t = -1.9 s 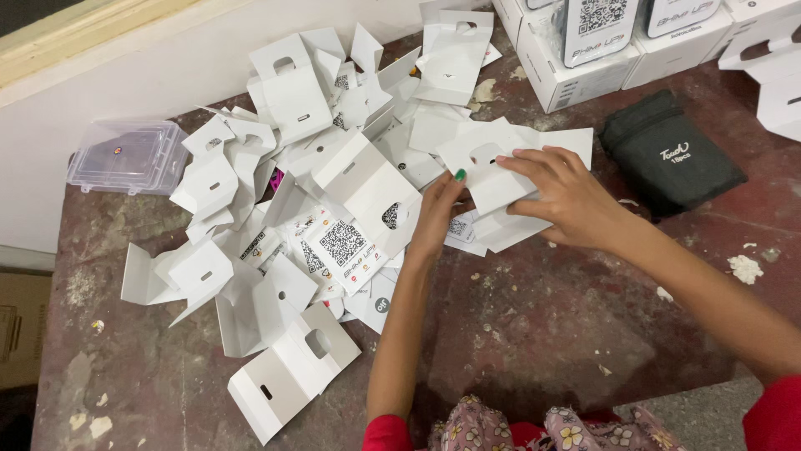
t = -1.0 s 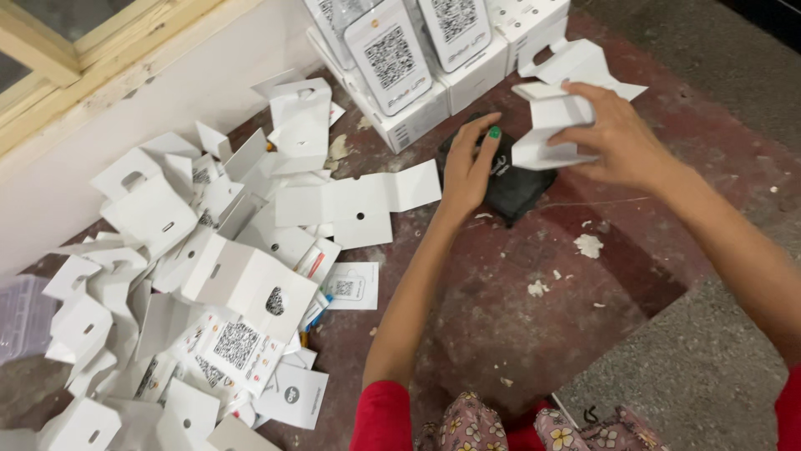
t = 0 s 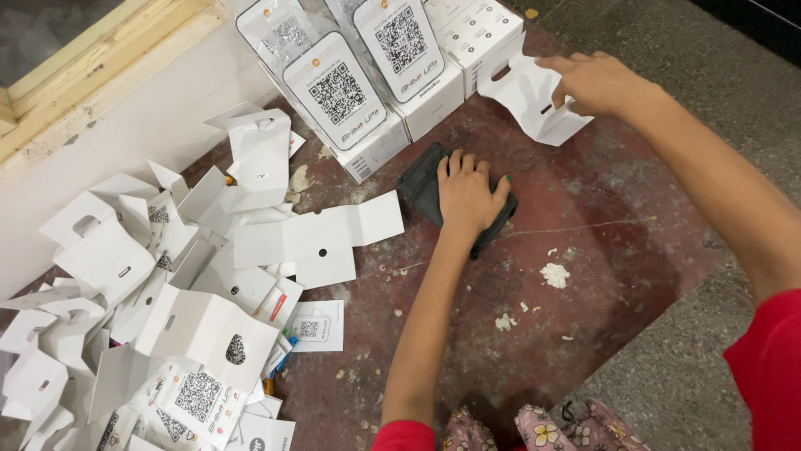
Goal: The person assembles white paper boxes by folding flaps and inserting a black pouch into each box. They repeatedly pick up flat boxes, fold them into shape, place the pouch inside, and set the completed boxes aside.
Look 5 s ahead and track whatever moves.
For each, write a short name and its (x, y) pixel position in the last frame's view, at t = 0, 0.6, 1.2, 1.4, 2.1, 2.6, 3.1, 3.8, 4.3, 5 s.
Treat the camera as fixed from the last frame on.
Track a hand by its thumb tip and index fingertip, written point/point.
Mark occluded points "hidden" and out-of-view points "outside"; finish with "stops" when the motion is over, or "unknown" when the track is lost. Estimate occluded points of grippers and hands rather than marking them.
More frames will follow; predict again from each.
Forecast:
white cardboard box insert: (536, 100) (539, 93) (496, 117) (496, 117) (496, 117) (496, 117) (496, 117) (496, 117) hidden hidden
white cardboard box insert: (260, 155) (260, 155) (260, 155) (257, 153) (295, 263) (326, 239) (380, 224) (541, 92) (531, 102) (536, 94)
left hand: (506, 179)/(484, 169) (515, 174)/(491, 164) (309, 259)/(300, 245) (264, 295)/(255, 282) (272, 260)/(285, 244) (330, 270)/(342, 264) (362, 230)/(378, 213) (506, 172)/(489, 171) stops
right hand: (578, 110)/(560, 110) (596, 116)/(562, 113) (344, 225)/(323, 208) (297, 206)/(287, 204) (342, 309)/(312, 311) (352, 296)/(354, 283) (405, 262)/(396, 246) (563, 118)/(552, 106) (582, 113)/(567, 111) (590, 107)/(579, 110)

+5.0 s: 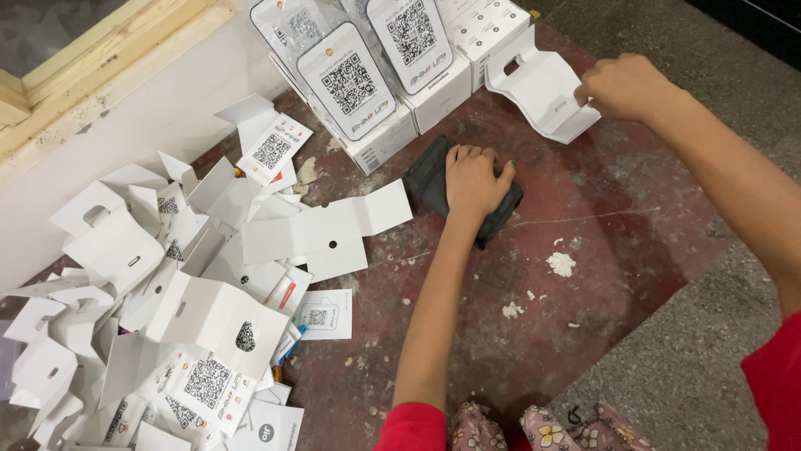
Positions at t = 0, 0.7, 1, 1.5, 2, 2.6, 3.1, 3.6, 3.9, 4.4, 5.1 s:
white cardboard box insert: (215, 322) (215, 322) (215, 322) (215, 322) (215, 322) (215, 322) (215, 322) (186, 379) (249, 322) (298, 241) (447, 188)
left hand: (511, 164)/(495, 163) (511, 164)/(495, 166) (512, 163)/(494, 165) (508, 162)/(488, 163) (507, 162)/(489, 163) (389, 203)/(386, 193) (193, 353)/(176, 344) (177, 364)/(211, 300) (197, 320)/(276, 291) (297, 262)/(305, 249) (440, 222)/(439, 217)
right hand: (596, 101)/(585, 104) (606, 103)/(595, 106) (599, 100)/(583, 97) (509, 109)/(559, 30) (507, 107)/(555, 33) (381, 173)/(374, 129) (236, 296)/(212, 258) (179, 354)/(140, 333) (259, 263)/(258, 233) (336, 248)/(330, 200) (466, 213)/(437, 170)

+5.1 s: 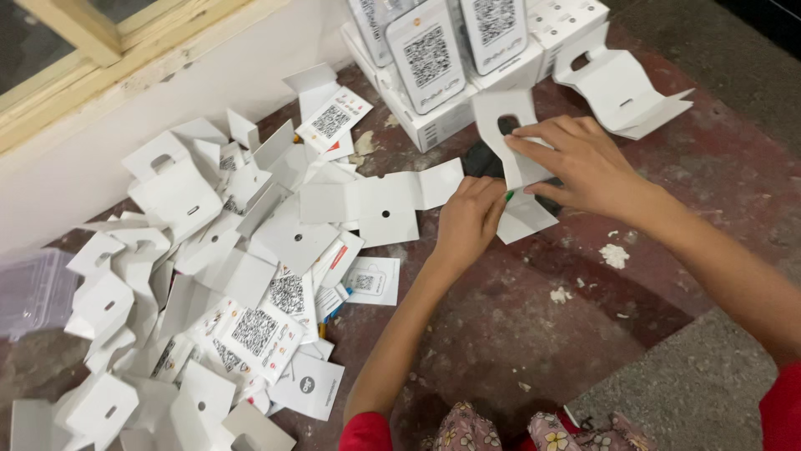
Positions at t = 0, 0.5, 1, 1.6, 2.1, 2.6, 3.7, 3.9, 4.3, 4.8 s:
white cardboard box insert: (518, 163) (594, 121) (624, 28) (601, 79) (595, 81) (601, 76) hidden hidden hidden hidden
white cardboard box insert: (174, 185) (174, 185) (174, 185) (174, 185) (174, 185) (174, 185) (174, 185) (174, 185) (170, 190) (238, 268)
left hand: (504, 197)/(504, 192) (570, 164)/(578, 144) (581, 151)/(565, 127) (571, 157)/(551, 153) (568, 158)/(548, 154) (573, 157)/(554, 153) (256, 275)/(246, 264) (226, 301)/(215, 290) (230, 311)/(222, 299) (206, 290)/(243, 263)
right hand: (532, 191)/(511, 144) (583, 158)/(628, 71) (601, 73)/outside (590, 106)/(603, 59) (572, 106)/(582, 61) (555, 114)/(579, 42) (288, 262)/(264, 236) (234, 267)/(216, 250) (214, 234)/(212, 229) (271, 305)/(244, 309)

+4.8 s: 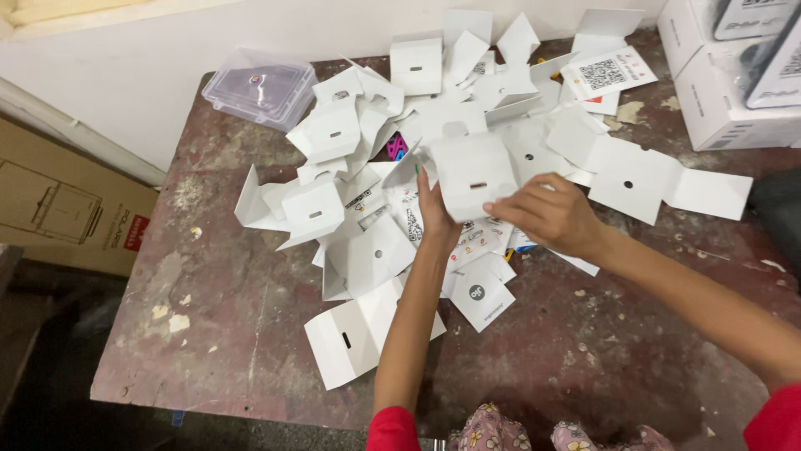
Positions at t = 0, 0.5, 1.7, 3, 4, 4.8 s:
white cardboard box insert: (469, 165) (573, 172) outside outside outside outside
left hand: (428, 169)/(462, 163) (555, 191)/(562, 194) outside outside outside (774, 196)/(781, 177)
right hand: (508, 213)/(490, 204) (590, 230)/(602, 219) outside outside outside (799, 176)/outside

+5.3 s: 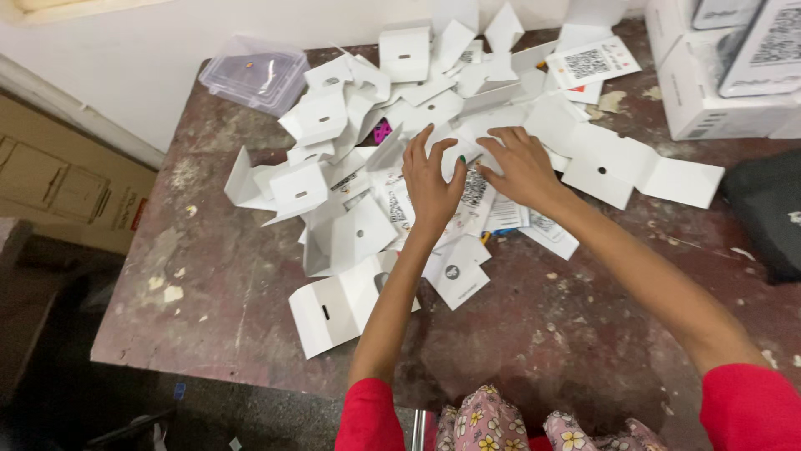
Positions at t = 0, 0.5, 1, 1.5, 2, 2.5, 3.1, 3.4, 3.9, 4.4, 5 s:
white cardboard box insert: (404, 53) (404, 53) (404, 53) (404, 53) (396, 60) (403, 36) (426, 96) (506, 121) (591, 125) (676, 135) (701, 165)
left hand: (460, 162)/(452, 141) (393, 174)/(370, 151) (395, 176)/(370, 155) (393, 146)/(377, 147) (409, 103)/(409, 95) (420, 80)/(410, 61) (376, 122)/(357, 90) (447, 138)/(443, 105) (549, 131)/(539, 96) (660, 170)/(627, 96) (695, 186)/(672, 132)
right hand: (481, 172)/(481, 142) (421, 179)/(441, 141) (426, 174)/(446, 156) (425, 168)/(442, 147) (420, 161)/(436, 137) (417, 163)/(438, 142) (492, 124)/(478, 122) (551, 117)/(542, 99) (630, 132)/(645, 94) (772, 145)/(721, 107) (765, 164)/(765, 124)

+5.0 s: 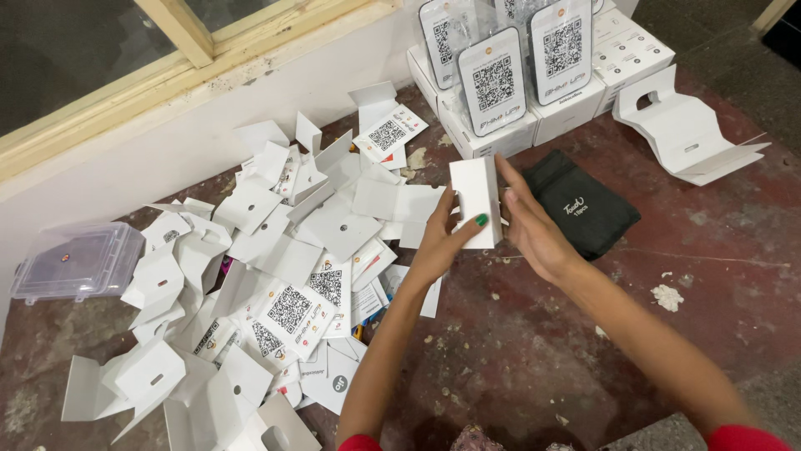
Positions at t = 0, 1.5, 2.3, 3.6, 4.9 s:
white cardboard box insert: (476, 203) (513, 240) (616, 182) (680, 116) (657, 114)
left hand: (484, 218)/(456, 178) (488, 224)/(505, 229) (559, 168)/(576, 176) (630, 202)/(596, 198) (627, 199)/(596, 193)
right hand: (507, 192)/(501, 157) (539, 257)/(513, 213) (613, 208)/(630, 148) (712, 133)/(655, 107) (623, 138)/(657, 92)

